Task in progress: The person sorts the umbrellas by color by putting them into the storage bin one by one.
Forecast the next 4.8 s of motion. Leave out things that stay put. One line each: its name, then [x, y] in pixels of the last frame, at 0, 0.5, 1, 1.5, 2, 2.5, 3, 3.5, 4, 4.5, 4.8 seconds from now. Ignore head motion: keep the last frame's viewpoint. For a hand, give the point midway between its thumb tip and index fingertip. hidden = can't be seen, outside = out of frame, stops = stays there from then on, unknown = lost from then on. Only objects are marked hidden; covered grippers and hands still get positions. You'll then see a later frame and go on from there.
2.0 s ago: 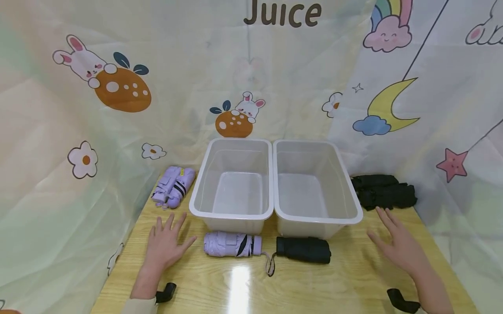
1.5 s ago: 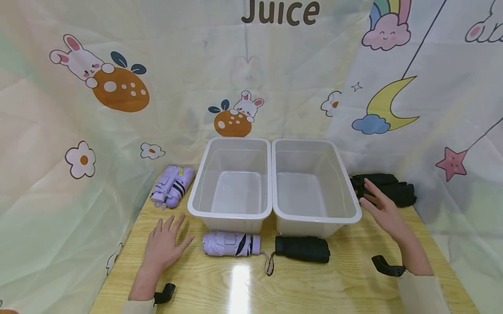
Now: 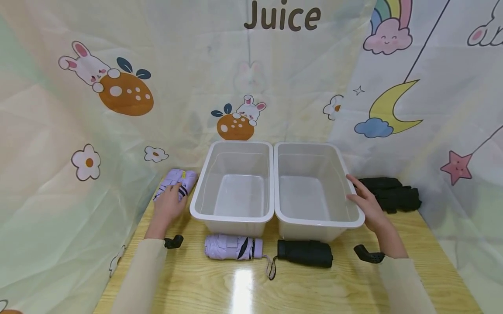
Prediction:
purple folded umbrella with yellow tag: [186, 186] [186, 186] [188, 184] [188, 183] [185, 181] [172, 166] [193, 150] [228, 152] [241, 158] [248, 166] [251, 170]
left hand: [183, 190] [186, 186] [190, 182] [191, 180] [188, 178] [177, 165] [198, 151] [232, 155] [247, 160] [253, 167] [255, 172]

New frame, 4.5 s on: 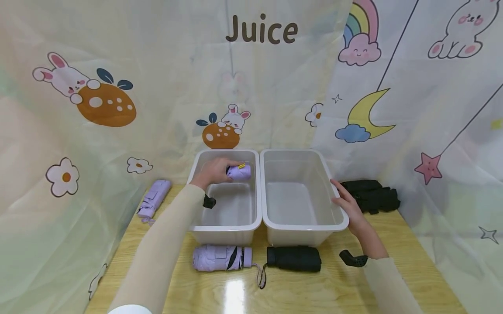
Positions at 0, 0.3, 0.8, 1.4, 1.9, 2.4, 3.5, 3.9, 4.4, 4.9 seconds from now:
purple folded umbrella with yellow tag: [234, 173] [237, 177] [236, 180] [238, 184] [230, 185] stops
plain purple folded umbrella: [154, 198] [154, 198] [154, 198] [154, 198] [154, 198] [154, 198] [157, 195] [159, 195] [160, 189] [171, 167]
left hand: [239, 173] [242, 178] [241, 183] [240, 186] [227, 164] [179, 160] [162, 193] [160, 193] [164, 185] [177, 166]

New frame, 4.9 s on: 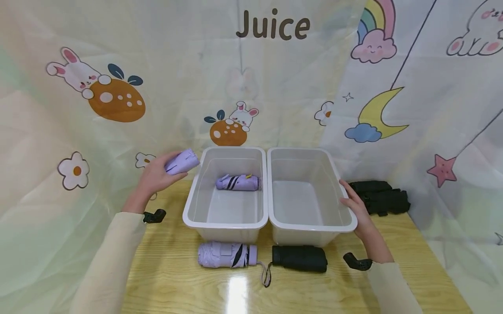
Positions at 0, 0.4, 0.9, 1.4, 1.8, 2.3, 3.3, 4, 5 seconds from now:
plain purple folded umbrella: [179, 164] [208, 157] [234, 166] [240, 179] [242, 183] [242, 187] [240, 197] stops
left hand: [185, 162] [215, 157] [241, 167] [247, 180] [247, 185] [247, 189] [245, 193] [242, 179] [240, 260]

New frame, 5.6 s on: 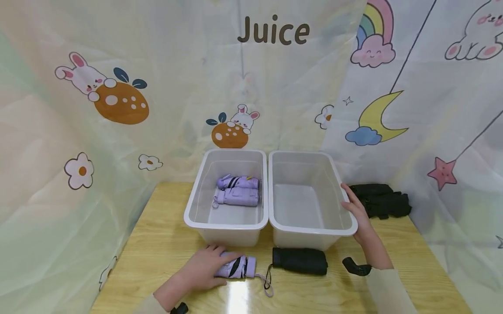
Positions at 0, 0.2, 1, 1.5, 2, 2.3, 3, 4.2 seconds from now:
purple folded umbrella with black stripes: [229, 266] [226, 267] [227, 249] [226, 184] [233, 166] [236, 166] [238, 173] [241, 186]
left hand: [237, 271] [232, 269] [229, 249] [227, 189] [236, 168] [238, 168] [240, 175] [244, 185]

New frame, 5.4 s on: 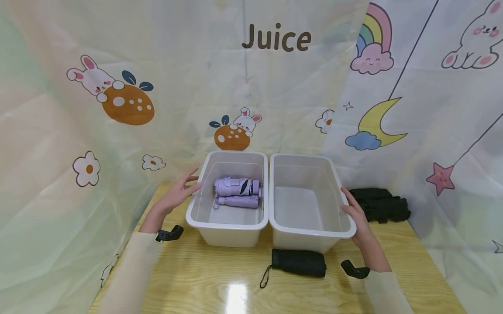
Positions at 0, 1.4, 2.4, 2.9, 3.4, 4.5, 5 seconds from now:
black folded umbrella: [384, 209] [384, 209] [376, 211] [376, 227] [375, 225] [370, 166] [318, 163]
right hand: [346, 195] [361, 198] [378, 214] [372, 210] [368, 218] [366, 162] [314, 160]

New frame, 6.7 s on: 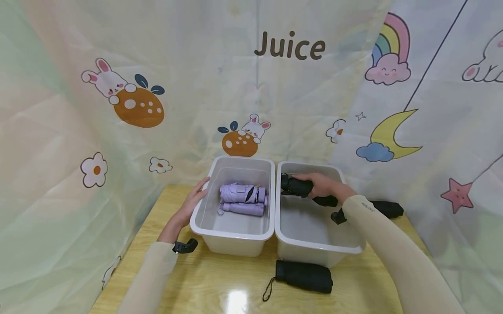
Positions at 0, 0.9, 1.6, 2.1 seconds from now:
black folded umbrella: [307, 188] [302, 195] [304, 201] [304, 201]
right hand: [302, 187] [301, 197] [301, 192] [343, 179]

